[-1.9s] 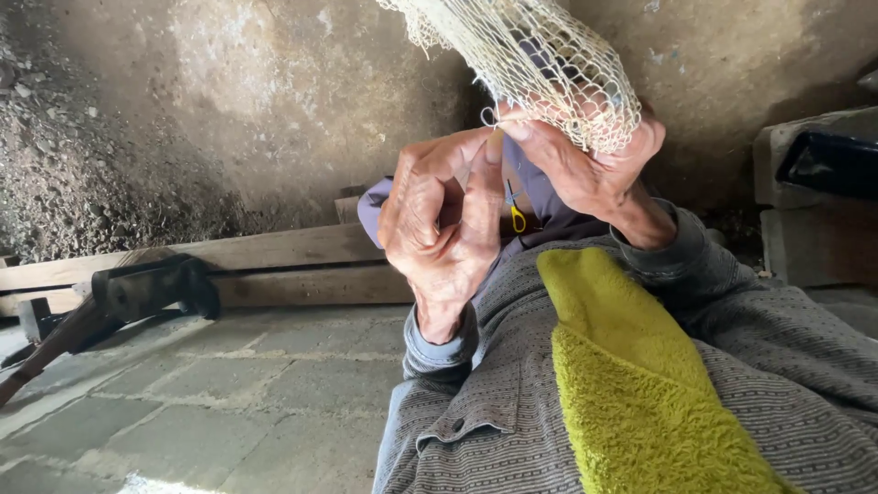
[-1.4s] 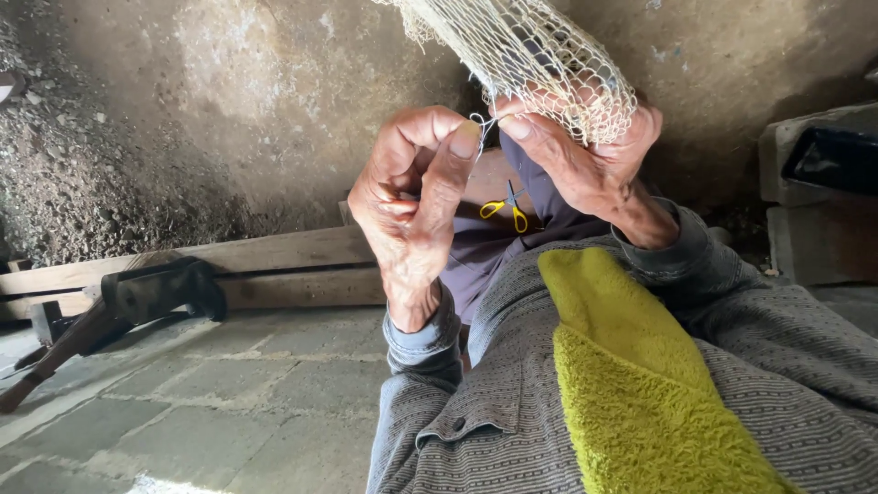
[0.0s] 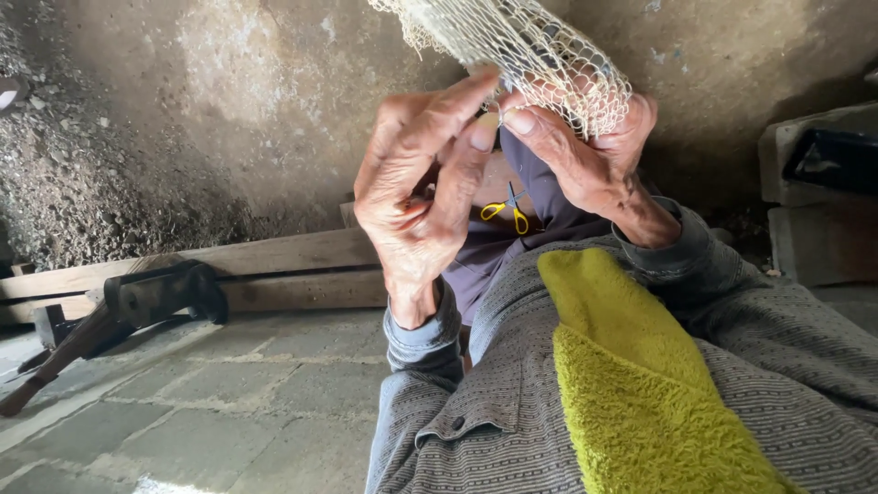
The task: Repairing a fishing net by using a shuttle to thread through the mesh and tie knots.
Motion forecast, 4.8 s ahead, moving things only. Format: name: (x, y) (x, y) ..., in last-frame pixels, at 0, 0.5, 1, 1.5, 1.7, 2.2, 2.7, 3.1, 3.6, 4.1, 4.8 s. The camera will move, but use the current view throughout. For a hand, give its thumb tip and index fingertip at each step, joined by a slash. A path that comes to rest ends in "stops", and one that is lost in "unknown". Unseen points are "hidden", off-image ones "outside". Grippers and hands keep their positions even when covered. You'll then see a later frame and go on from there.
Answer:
white mesh fishing net: (530, 55) (525, 56) (523, 61) (520, 61) (517, 62) (510, 60) (509, 62) (506, 61) (501, 64) (503, 64) (530, 68)
orange netting shuttle with white twine: hidden hidden hidden hidden hidden hidden hidden hidden (391, 210) (363, 227) (274, 269)
left hand: (486, 129)/(474, 90) (474, 123)/(472, 107) (478, 151)/(473, 141) (451, 147)/(442, 142) (449, 144)/(442, 130) (466, 153)/(465, 132) (460, 135)/(456, 128) (436, 139)/(431, 122) (419, 157)/(413, 160) (310, 213)/(345, 206) (240, 290)/(323, 248)
right hand: (515, 108)/(514, 93) (511, 107)/(506, 99) (503, 113)/(502, 102) (505, 113)/(501, 108) (501, 112)/(498, 104) (500, 114)/(498, 101) (488, 115)/(487, 103) (488, 115)/(485, 110) (493, 115)/(489, 108) (503, 116)/(497, 108) (532, 124)/(562, 107)

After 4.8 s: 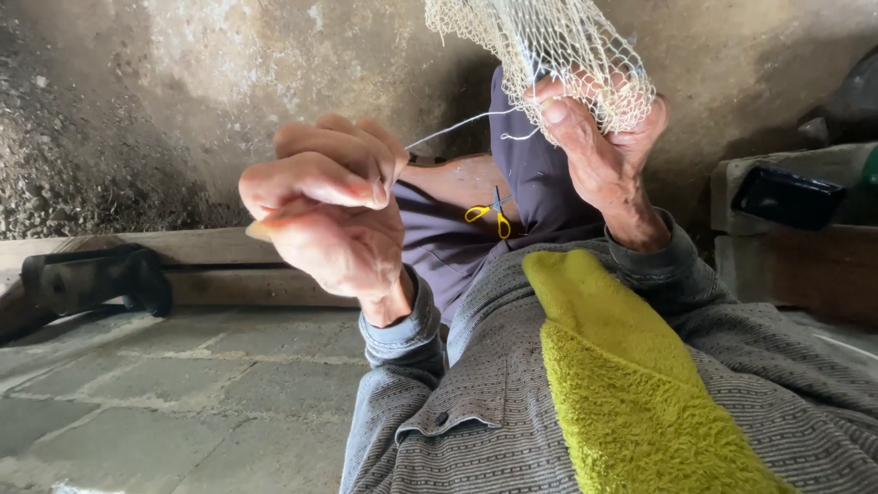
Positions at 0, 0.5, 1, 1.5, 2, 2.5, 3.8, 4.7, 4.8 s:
orange netting shuttle with white twine: (309, 214) (470, 133) (457, 145) (491, 155) (507, 131) (509, 124) (519, 119) (502, 129) (496, 128)
left hand: (275, 230)/(358, 200) (474, 144)/(477, 126) (490, 139)/(489, 116) (501, 156)/(506, 132) (501, 144)/(511, 130) (507, 134)/(516, 107) (520, 129)/(529, 95) (512, 132)/(513, 115) (511, 133)/(512, 115)
right hand: (552, 112)/(589, 95) (552, 103)/(538, 99) (545, 104)/(540, 101) (554, 102)/(542, 96) (549, 101)/(539, 94) (548, 101)/(534, 93) (551, 95)/(545, 86) (544, 96)/(536, 93) (542, 95)/(538, 92)

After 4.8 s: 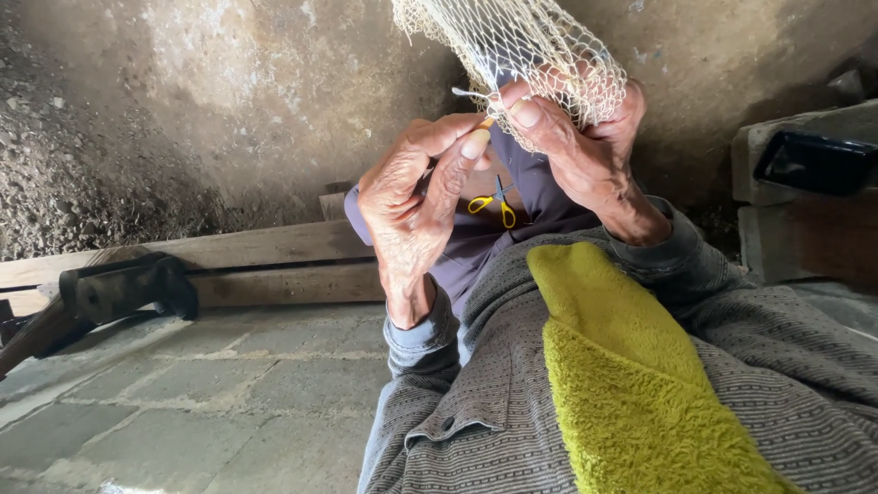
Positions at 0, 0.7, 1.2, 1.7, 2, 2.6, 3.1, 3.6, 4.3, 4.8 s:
orange netting shuttle with white twine: (464, 141) (450, 151) (407, 155) (418, 173) (421, 170) (393, 154) (392, 168) (428, 180) (434, 174) hidden
left hand: (479, 145)/(480, 126) (465, 156)/(466, 134) (451, 129)/(450, 138) (472, 133)/(472, 127) (475, 137)/(470, 133) (416, 98)/(420, 99) (437, 104)/(426, 91) (500, 119)/(490, 92) (482, 97)/(482, 89) (472, 105)/(466, 89)

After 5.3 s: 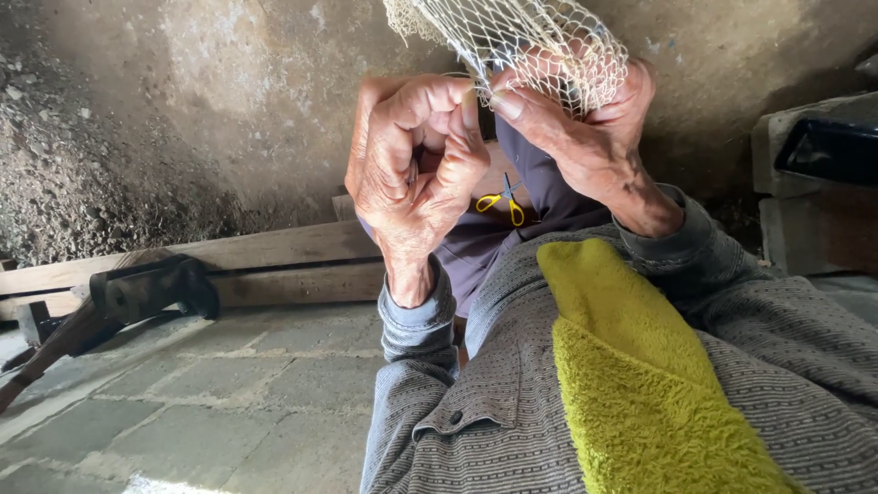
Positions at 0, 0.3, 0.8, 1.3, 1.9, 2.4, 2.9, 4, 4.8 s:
orange netting shuttle with white twine: hidden hidden hidden (409, 247) (394, 283) (359, 253) hidden (478, 125) (478, 117)
left hand: (472, 111)/(462, 91) (469, 114)/(462, 98) (431, 174)/(418, 152) (458, 193)/(449, 169) (451, 227)/(447, 223) (398, 200)/(401, 195) (357, 174)/(396, 163) (480, 137)/(474, 97) (482, 134)/(477, 91)
right hand: (502, 88)/(506, 84) (505, 91)/(510, 86) (501, 82)/(507, 77) (499, 83)/(506, 83) (497, 82)/(501, 82) (503, 84)/(507, 81) (506, 78)/(508, 81) (514, 84)/(518, 75) (512, 81)/(520, 70)

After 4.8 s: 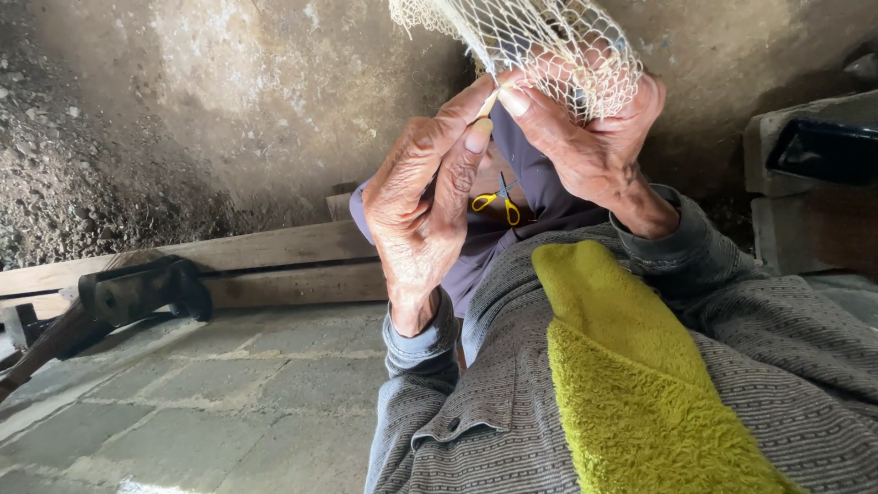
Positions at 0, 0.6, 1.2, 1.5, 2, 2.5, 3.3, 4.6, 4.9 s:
white mesh fishing net: (540, 43) (544, 42) (542, 43) (544, 42) (543, 43) (545, 42) (538, 40) (521, 23) (515, 38)
orange netting shuttle with white twine: (480, 119) (465, 139) (483, 120) (483, 116) (484, 116) (486, 110) (484, 114) (472, 117) (478, 130)
left hand: (484, 136)/(479, 93) (471, 157)/(449, 138) (487, 138)/(486, 106) (486, 133)/(492, 98) (486, 130)/(491, 94) (487, 128)/(490, 97) (486, 133)/(482, 105) (470, 140)/(475, 127) (475, 147)/(472, 146)
right hand: (513, 82)/(521, 72) (512, 80)/(514, 85) (515, 85)/(519, 76) (516, 83)/(523, 74) (514, 82)/(522, 72) (514, 79)/(518, 73) (512, 85)/(516, 79) (506, 81)/(504, 82) (503, 98)/(507, 97)

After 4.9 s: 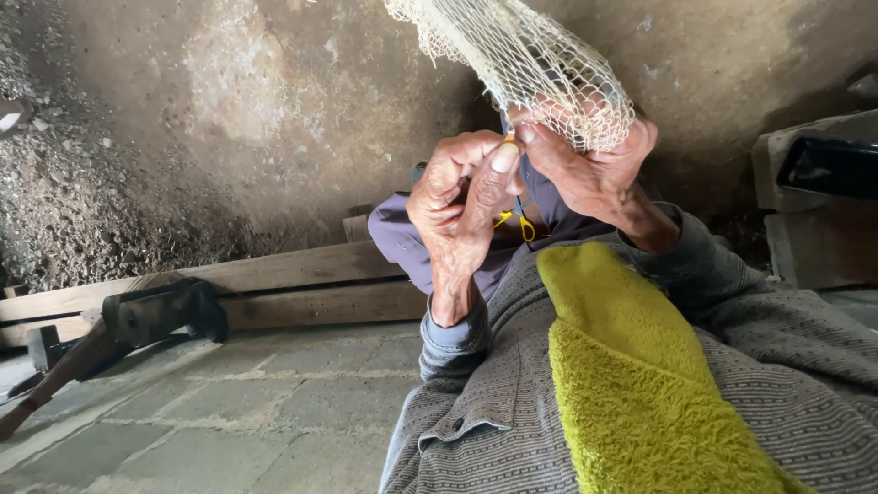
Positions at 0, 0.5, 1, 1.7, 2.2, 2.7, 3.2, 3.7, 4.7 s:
white mesh fishing net: (536, 65) (543, 67) (543, 73) (548, 76) (544, 80) (548, 77) (559, 76) (568, 69) (543, 72)
orange netting shuttle with white twine: (506, 144) (507, 148) (483, 162) (517, 219) (493, 243) (492, 175) (513, 159) (525, 145) (503, 138)
left hand: (504, 159)/(501, 158) (514, 158)/(498, 139) (486, 169)/(473, 162) (521, 222)/(515, 208) (491, 248)/(483, 233) (495, 189)/(491, 164) (515, 171)/(517, 140) (521, 161)/(524, 129) (505, 162)/(502, 143)
right hand: (526, 116)/(528, 116) (536, 116)/(543, 105) (526, 117)/(541, 113) (535, 114)/(542, 106) (529, 120)/(539, 118) (530, 116)/(534, 115) (540, 113)/(540, 109) (545, 106)/(547, 104) (529, 120)/(533, 112)

